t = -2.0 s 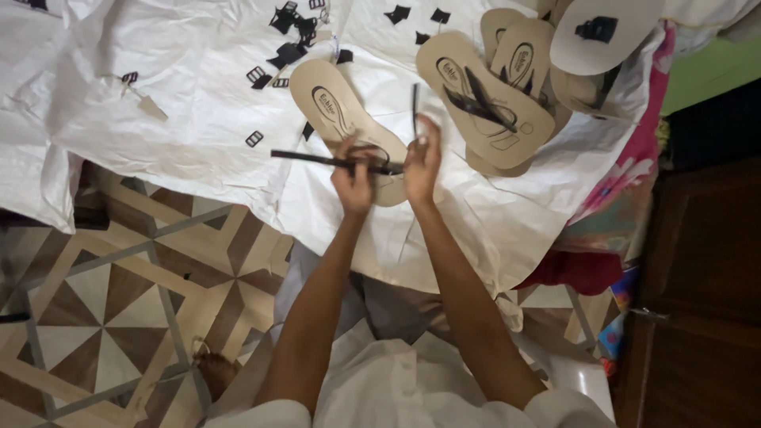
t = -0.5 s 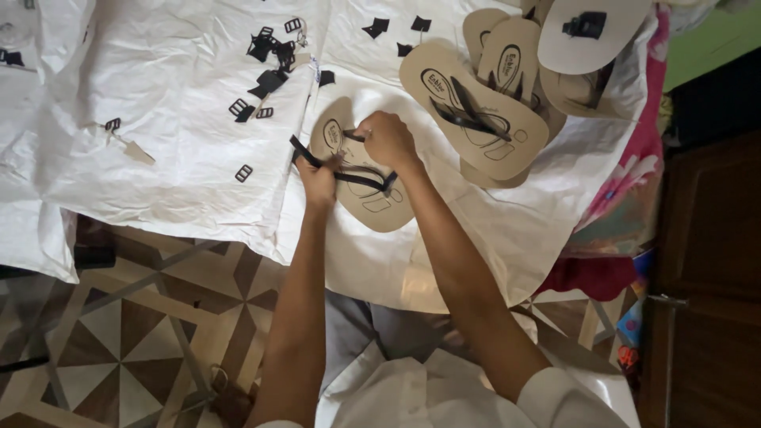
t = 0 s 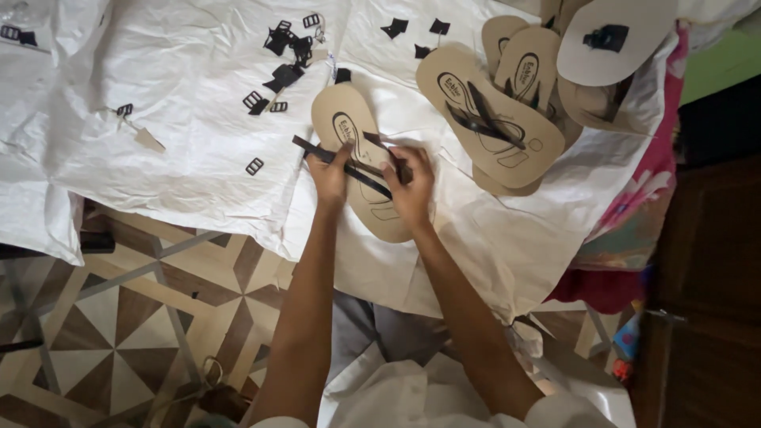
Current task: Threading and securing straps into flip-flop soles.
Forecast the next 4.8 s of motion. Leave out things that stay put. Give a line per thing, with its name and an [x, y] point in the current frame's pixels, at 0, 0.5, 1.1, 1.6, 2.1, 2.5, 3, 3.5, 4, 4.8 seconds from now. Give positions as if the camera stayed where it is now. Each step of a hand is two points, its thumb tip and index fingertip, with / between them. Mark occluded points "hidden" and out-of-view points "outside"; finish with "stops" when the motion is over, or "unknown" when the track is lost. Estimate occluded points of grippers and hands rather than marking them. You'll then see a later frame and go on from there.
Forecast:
tan flip-flop with black strap: [363, 163] [360, 162] [352, 158] [361, 157] [364, 158] [371, 153] [370, 155] [372, 156] [369, 154] [558, 71]
left hand: [355, 145]/[347, 141] [352, 143]/[343, 143] [329, 134]/[332, 140] [332, 132]/[339, 143] [324, 131]/[332, 155] [345, 135]/[347, 144] [349, 129]/[340, 147] [343, 133]/[345, 137] [339, 133]/[343, 134] [333, 138]/[337, 124]
right hand: [383, 161]/[390, 147] [382, 153]/[378, 142] [351, 178]/[345, 160] [388, 162]/[378, 136] [373, 164]/[377, 164] [344, 181]/[348, 186] [353, 176]/[358, 170] [352, 165]/[354, 164] [352, 166]/[367, 130] [535, 88]/[579, 40]

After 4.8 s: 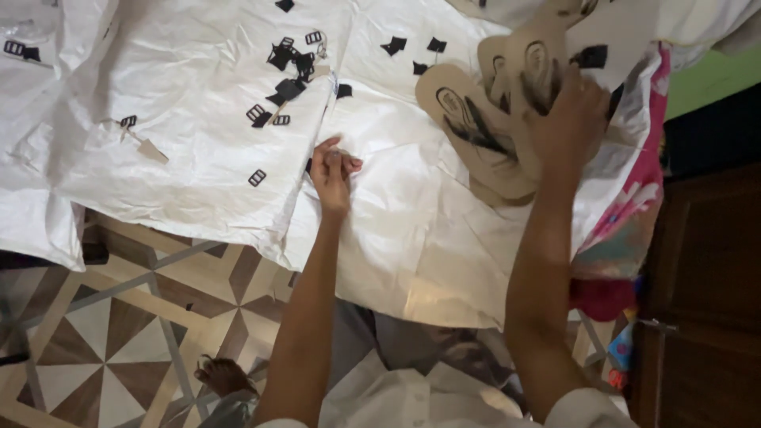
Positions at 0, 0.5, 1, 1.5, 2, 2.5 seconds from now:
tan flip-flop with black strap: [547, 89] [525, 96] stops
left hand: [335, 151]/[339, 138] [340, 153]/[347, 140] outside outside unknown
right hand: [526, 105]/[566, 61] [368, 109]/[393, 105] [378, 99]/[398, 106] stops

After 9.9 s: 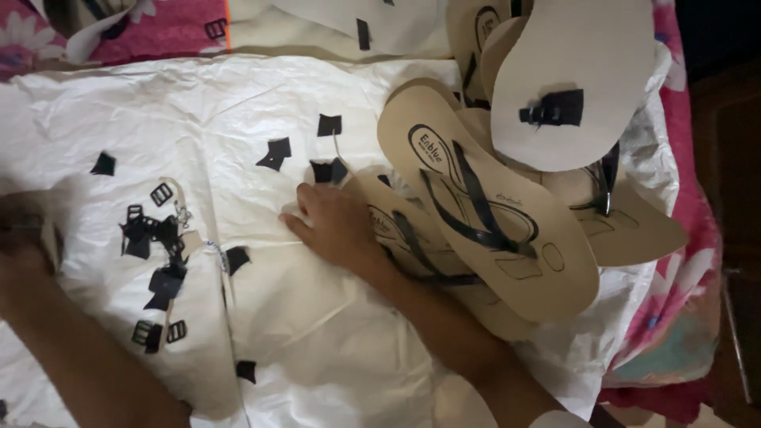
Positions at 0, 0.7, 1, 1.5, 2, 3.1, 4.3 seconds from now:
tan flip-flop with black strap: [24, 232] [242, 314] [296, 337] [330, 328] [332, 324] [306, 316] [322, 349]
left hand: outside [261, 329]/[244, 319] [319, 346]/[332, 335] [386, 332]/[377, 332] [383, 341]/[377, 343] [352, 323]/[338, 318] [377, 354]/[368, 351]
right hand: [286, 213]/[309, 213] [305, 210]/[322, 211] [329, 264]/[320, 272] [369, 362]/[382, 342] [382, 308]/[379, 314] [380, 329]/[389, 320] [401, 327]/[407, 331]

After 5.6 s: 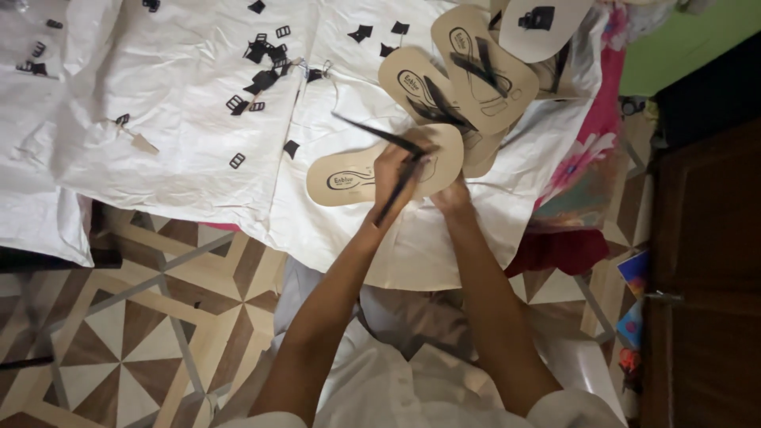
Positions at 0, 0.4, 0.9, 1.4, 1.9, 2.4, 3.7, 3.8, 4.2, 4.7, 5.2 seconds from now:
tan flip-flop with black strap: [385, 169] [378, 164] [377, 162] [378, 170] [373, 184] [371, 151] [363, 172] [370, 175] [387, 181] [344, 179] [336, 168]
left hand: [435, 158]/[432, 154] [427, 153]/[420, 152] [428, 152]/[424, 150] [421, 149]/[418, 151] [406, 144]/[411, 134] [424, 158]/[424, 160] [397, 159]/[404, 155] [403, 169]/[402, 176] [407, 170]/[413, 163] [375, 160]/[383, 165] [355, 144]/[357, 158]
right hand: [438, 153]/[434, 139] [439, 156]/[434, 142] [437, 157]/[433, 142] [437, 156]/[431, 141] [424, 164]/[422, 152] [423, 158]/[416, 150] [324, 29]/[320, 22] [299, 29]/[290, 16] [280, 28]/[285, 25] [324, 88]/[325, 81] [416, 138]/[418, 129]

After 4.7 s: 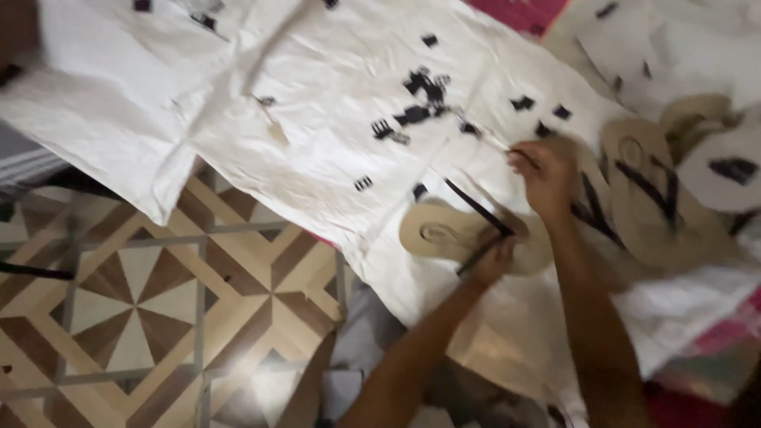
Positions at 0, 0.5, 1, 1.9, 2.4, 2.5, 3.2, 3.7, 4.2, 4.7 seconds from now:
small black buckle: hidden [540, 239] [540, 242] [540, 244] [544, 236] [548, 238] [545, 242] [546, 247] stops
left hand: [519, 235]/[521, 241] [504, 211]/[500, 224] [499, 213]/[507, 218] [502, 212]/[510, 213] [503, 212]/[505, 216] [504, 213]/[506, 218] [508, 214]/[511, 217] [524, 232]/[517, 243] [517, 223]/[514, 236] [518, 227]/[513, 237]
right hand: [509, 153]/[514, 148] [572, 232]/[578, 225] [553, 239]/[557, 231] [535, 247]/[550, 240] [546, 242]/[556, 240] [548, 241]/[559, 240] [542, 246]/[553, 237] [532, 254]/[543, 251] [561, 256]/[565, 249] [537, 259]/[557, 244]

